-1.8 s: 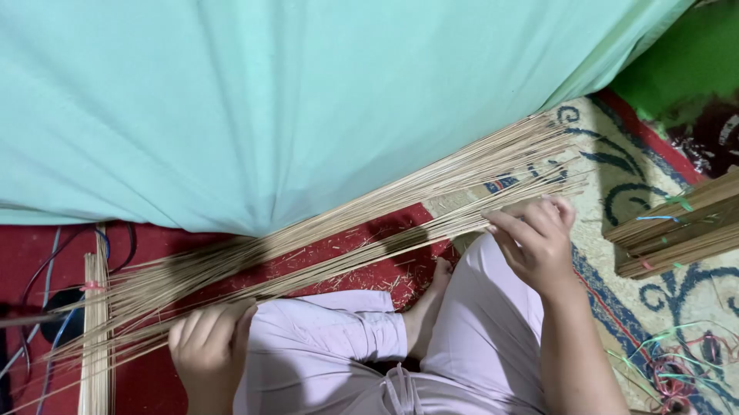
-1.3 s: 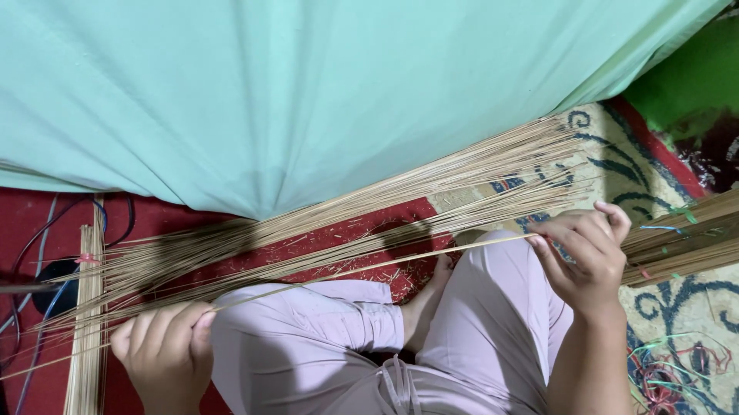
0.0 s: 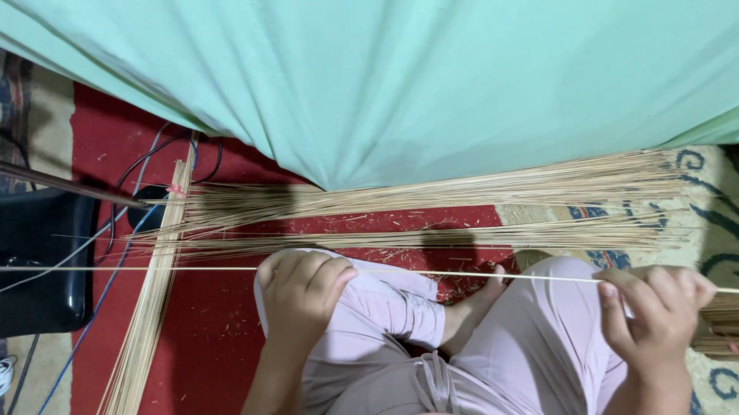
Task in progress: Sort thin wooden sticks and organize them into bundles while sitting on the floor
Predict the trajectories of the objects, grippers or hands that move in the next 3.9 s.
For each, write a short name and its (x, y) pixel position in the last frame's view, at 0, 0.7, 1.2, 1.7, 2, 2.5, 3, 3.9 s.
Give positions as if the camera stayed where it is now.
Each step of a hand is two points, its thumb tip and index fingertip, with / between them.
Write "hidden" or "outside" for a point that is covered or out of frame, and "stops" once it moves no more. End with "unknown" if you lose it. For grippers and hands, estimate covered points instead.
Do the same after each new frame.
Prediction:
thin wooden stick: (369, 271) (372, 287) (364, 286) (378, 291) (379, 281) (379, 236) hidden hidden
left hand: (354, 269)/(344, 263) (388, 289)/(377, 278) (403, 291)/(381, 280) (379, 296)/(378, 296) (366, 284)/(369, 285) (372, 236)/(367, 232) (373, 237)/(368, 235) (373, 203)/(369, 200)
right hand: (606, 274)/(603, 276) (621, 285)/(623, 277) (617, 284)/(621, 280) (609, 283)/(615, 280) (594, 279)/(595, 275) (519, 238)/(516, 233) (504, 235)/(507, 231) (488, 190)/(492, 189)

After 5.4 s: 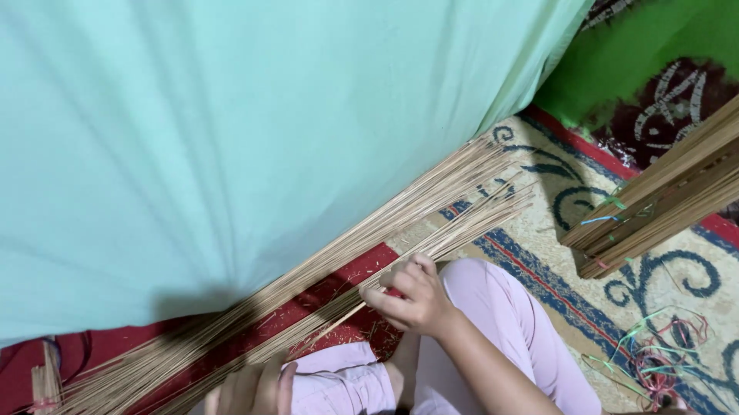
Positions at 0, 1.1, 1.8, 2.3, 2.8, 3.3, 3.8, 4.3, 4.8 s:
thin wooden stick: (237, 386) (288, 398) outside (348, 377) (319, 354) (340, 347) (307, 312) hidden hidden
left hand: (291, 368)/(280, 356) (311, 384)/(309, 367) outside (305, 402)/(301, 399) outside (296, 397)/(288, 393) (259, 350)/(263, 348) (248, 349)/(251, 344) (229, 335)/(224, 330)
right hand: (370, 290)/(363, 289) (365, 343)/(351, 332) unknown

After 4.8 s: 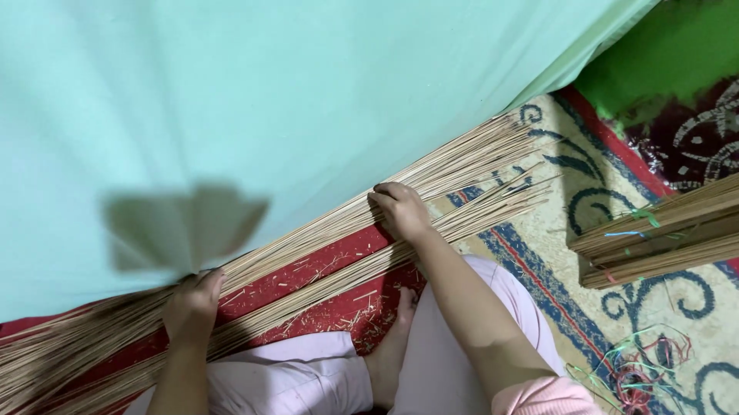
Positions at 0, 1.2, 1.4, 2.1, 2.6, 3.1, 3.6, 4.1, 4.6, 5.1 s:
thin wooden stick: hidden (248, 306) (215, 340) outside outside outside outside (247, 355) (265, 344) (289, 321)
left hand: (218, 280)/(214, 274) (293, 297)/(288, 286) (265, 319)/(264, 309) (275, 374)/(251, 372) (324, 379)/(304, 375) (291, 382)/(285, 380) (317, 372)/(309, 364) (214, 388)/(202, 385) outside/(147, 407) (198, 378)/(194, 373)
right hand: (379, 204)/(370, 193) (330, 282)/(312, 270) (364, 268)/(352, 260) (439, 299)/(439, 291) (389, 344)/(385, 336) (408, 329)/(408, 322) (383, 334)/(374, 326) (490, 236)/(485, 237) (475, 253)/(466, 247) (439, 263)/(428, 260)

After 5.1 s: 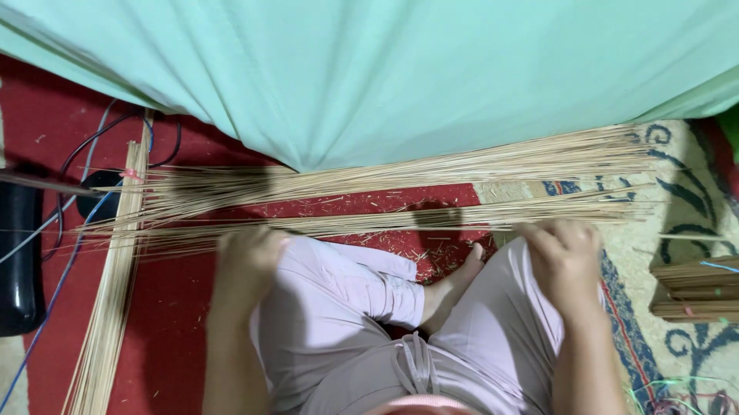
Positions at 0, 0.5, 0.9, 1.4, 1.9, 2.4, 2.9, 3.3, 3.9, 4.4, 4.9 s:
thin wooden stick: (375, 229) (368, 214) hidden hidden hidden hidden hidden hidden hidden hidden hidden
thin wooden stick: hidden hidden hidden hidden hidden hidden (373, 186) (299, 218) (271, 249) (233, 272) (216, 279)
left hand: (286, 244)/(283, 239) (350, 218)/(348, 221) (347, 220)/(345, 216) (352, 200)/(353, 183) (352, 183)/(349, 181) (363, 178)/(358, 170) (368, 193)/(365, 185) (304, 235)/(299, 221) (302, 251)/(293, 239) (361, 267)/(358, 255) (357, 276)/(350, 268)
right hand: (527, 233)/(519, 227) (475, 210)/(473, 207) (464, 217)/(463, 207) (470, 175)/(465, 166) (470, 163)/(470, 165) (468, 165)/(470, 164) (479, 175)/(479, 171) (518, 204)/(523, 195) (526, 231)/(525, 216) (520, 254)/(529, 235) (533, 265)/(550, 239)

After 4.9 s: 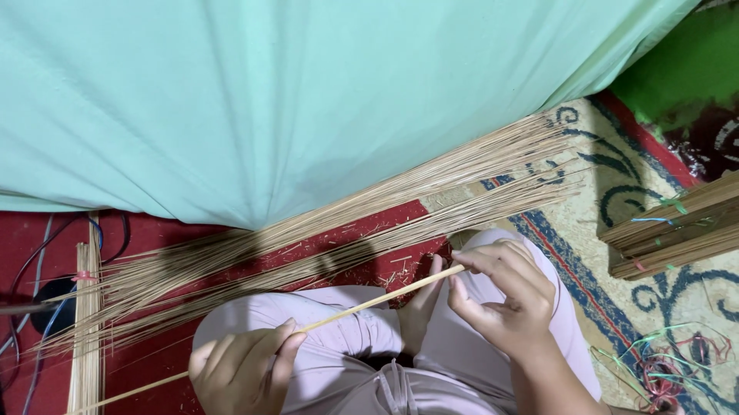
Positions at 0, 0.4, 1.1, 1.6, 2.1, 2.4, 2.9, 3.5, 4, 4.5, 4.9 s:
thin wooden stick: (133, 393) (137, 398) (138, 398) (136, 403) (137, 392) (137, 396) (134, 394) (137, 396) (120, 405) (104, 400) (86, 406)
left hand: (297, 336)/(288, 330) (295, 339)/(290, 335) (295, 337)/(289, 331) (293, 338)/(287, 336) (302, 339)/(295, 337) (304, 334)/(297, 333) (315, 340)/(305, 334) (315, 337)/(305, 332) (307, 333)/(296, 324) (331, 323)/(322, 314) (352, 327)/(327, 315)
right hand: (453, 281)/(457, 255) (449, 280)/(457, 260) (457, 276)/(464, 254) (451, 279)/(464, 261) (479, 278)/(471, 277) (434, 310)/(449, 273) (443, 304)/(441, 298) (453, 306)/(436, 297) (461, 283)/(446, 268) (412, 293)/(407, 279) (406, 300)/(411, 293)

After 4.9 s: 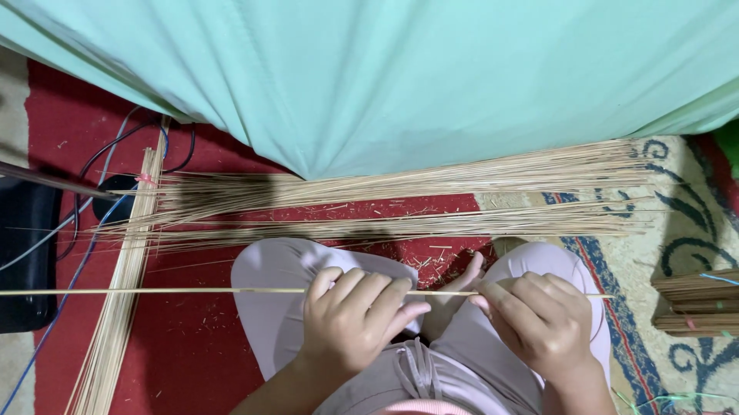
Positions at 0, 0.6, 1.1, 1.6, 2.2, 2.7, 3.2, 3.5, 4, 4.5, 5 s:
thin wooden stick: (179, 290) (184, 288) (181, 287) (173, 250) (169, 263) (176, 247) (157, 242) (139, 239) (130, 265) (153, 314) (210, 297)
left hand: (425, 300)/(405, 281) (439, 301)/(429, 293) (409, 294)/(408, 292) (425, 297)/(422, 292) (422, 296)/(422, 296) (419, 293)/(420, 297) (416, 287)/(420, 287) (419, 288)/(413, 281) (399, 293)/(395, 294) (430, 305)/(430, 291) (448, 306)/(449, 297)
right hand: (477, 292)/(485, 288) (466, 300)/(475, 295) (468, 296)/(476, 291) (476, 297)/(484, 287) (472, 310)/(478, 303) (468, 302)/(477, 294) (463, 296)/(473, 289) (438, 291)/(445, 283) (429, 296)/(438, 288) (462, 306)/(469, 299) (481, 308)/(491, 307)

